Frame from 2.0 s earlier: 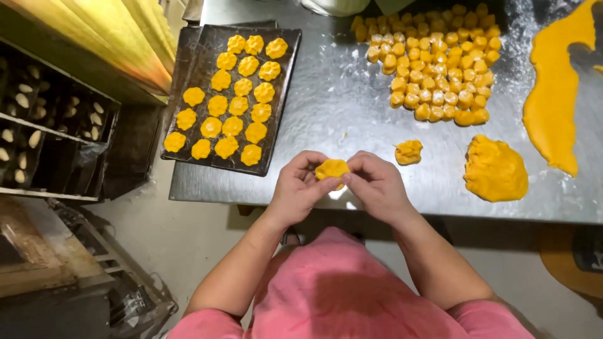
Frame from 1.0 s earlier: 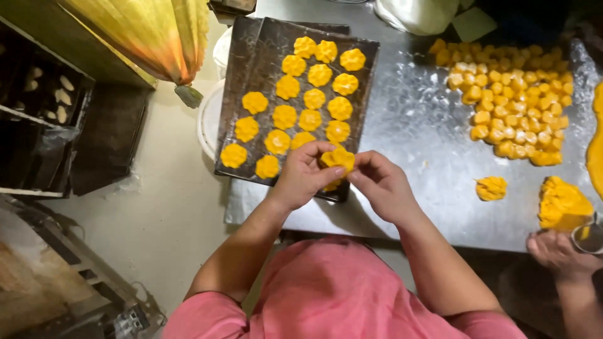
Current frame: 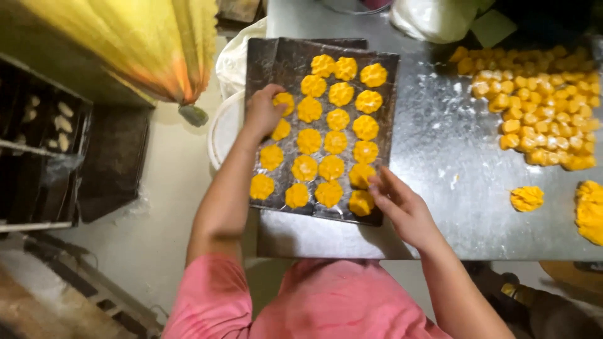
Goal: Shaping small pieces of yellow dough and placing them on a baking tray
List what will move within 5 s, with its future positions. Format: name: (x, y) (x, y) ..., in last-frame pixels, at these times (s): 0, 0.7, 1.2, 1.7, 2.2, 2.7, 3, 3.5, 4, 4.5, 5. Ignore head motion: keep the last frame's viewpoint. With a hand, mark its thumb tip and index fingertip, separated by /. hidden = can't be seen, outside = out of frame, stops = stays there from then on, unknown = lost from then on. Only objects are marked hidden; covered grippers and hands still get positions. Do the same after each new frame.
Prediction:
yellow dough piece: hidden hidden (500, 140) (510, 205) (498, 218) (493, 241) (500, 239) (517, 216) (501, 197) (423, 160) (281, 78)
left hand: (285, 106)/(283, 90) (496, 147)/(481, 140) (521, 152)/(508, 133) (536, 222)/(534, 195) (519, 235)/(518, 215) (511, 263)/(518, 242) (519, 260)/(520, 242) (547, 233)/(539, 212) (531, 213)/(521, 190) (435, 165)/(422, 150) (277, 55)/(262, 51)
right hand: (377, 200)/(383, 170) (520, 240)/(518, 221) (554, 227)/(547, 210) (542, 212)/(537, 210) (528, 233)/(524, 230) (526, 264)/(522, 249) (535, 263)/(534, 258) (565, 230)/(561, 225) (541, 207)/(535, 203) (445, 171)/(444, 156) (442, 209)/(439, 184)

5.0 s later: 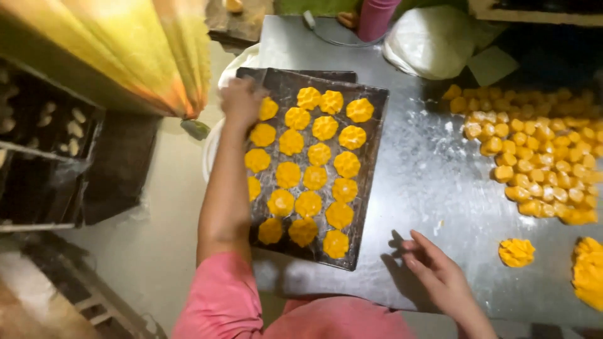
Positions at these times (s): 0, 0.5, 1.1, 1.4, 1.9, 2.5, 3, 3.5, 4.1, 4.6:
yellow dough piece: hidden hidden (518, 195) (569, 270) (521, 295) (474, 299) (508, 307) (514, 294) (454, 278) (366, 232)
left hand: (261, 88)/(247, 82) (455, 131)/(438, 124) (522, 204)/(513, 189) (562, 265)/(550, 240) (517, 293)/(494, 233) (480, 311)/(478, 294) (524, 323)/(522, 296) (521, 305)/(507, 275) (458, 282)/(448, 260) (369, 245)/(369, 222)
right hand: (413, 262)/(414, 232) (489, 282)/(485, 265) (560, 256)/(560, 225) (578, 272)/(569, 259) (524, 315)/(521, 289) (485, 323)/(488, 307) (516, 311)/(511, 307) (530, 300)/(521, 292) (467, 288)/(464, 275) (375, 242)/(374, 239)

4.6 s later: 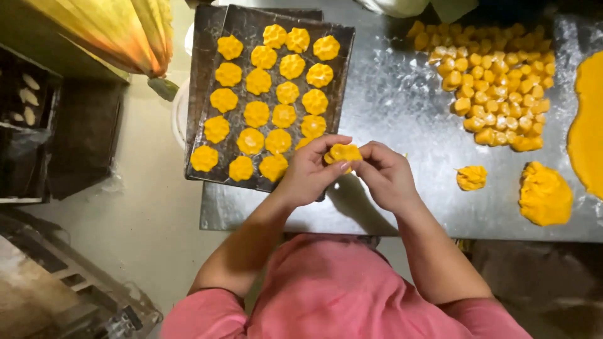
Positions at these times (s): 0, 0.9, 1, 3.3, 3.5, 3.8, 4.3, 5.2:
yellow dough piece: (344, 153) (310, 125) (285, 89) hidden hidden hidden hidden hidden
left hand: (348, 166)/(347, 145) (312, 138)/(306, 124) (288, 97)/(286, 85) unknown
right hand: (353, 162)/(352, 159) (319, 141)/(321, 128) (324, 142)/(340, 106) unknown

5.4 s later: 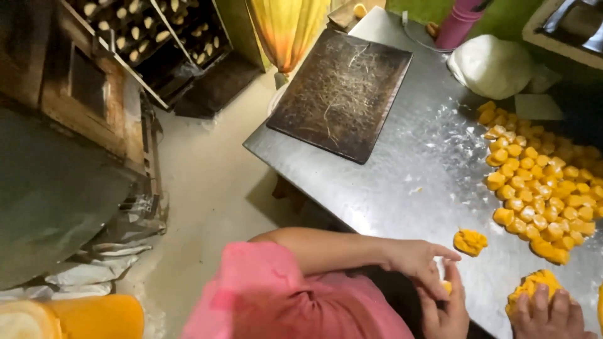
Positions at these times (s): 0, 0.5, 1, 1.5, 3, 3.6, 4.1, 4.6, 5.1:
yellow dough piece: (447, 287) (412, 265) (378, 243) (345, 223) (323, 152) (382, 191) (418, 219) (417, 219) (409, 211)
left hand: (444, 291)/(457, 259) (399, 269)/(425, 239) (355, 241)/(390, 219) (355, 233)/(386, 215) (341, 179)/(349, 169) (375, 205)/(388, 198) (399, 226)/(406, 219) (401, 227)/(406, 220) (397, 219)/(397, 207)
right hand: (425, 288)/(456, 269) (392, 253)/(401, 248) (354, 228)/(361, 218) (337, 231)/(350, 210) (343, 189)/(348, 185) (379, 208)/(377, 207) (408, 230)/(410, 218) (408, 236)/(410, 225) (406, 236)/(411, 221)

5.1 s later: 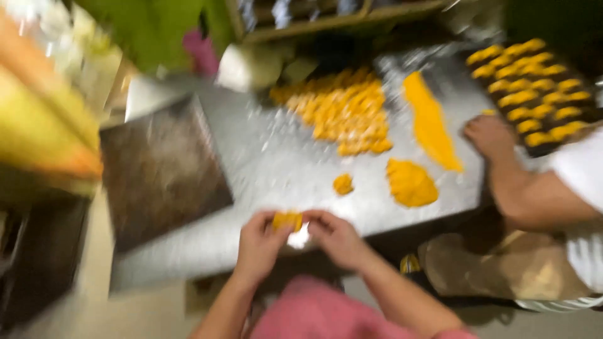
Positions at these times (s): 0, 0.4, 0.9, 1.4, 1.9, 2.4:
yellow dough piece: (287, 221) (259, 229) (210, 219) (202, 193) (210, 185) (219, 177)
left hand: (292, 229)/(284, 219) (280, 230)/(271, 213) (242, 223)/(236, 211) (217, 195)/(212, 182) (281, 138)/(278, 125) (291, 116)/(289, 112)
right hand: (310, 231)/(303, 217) (284, 233)/(284, 226) (246, 224)/(245, 216) (271, 238)/(280, 221) (344, 228)/(344, 231) (355, 191)/(351, 180)

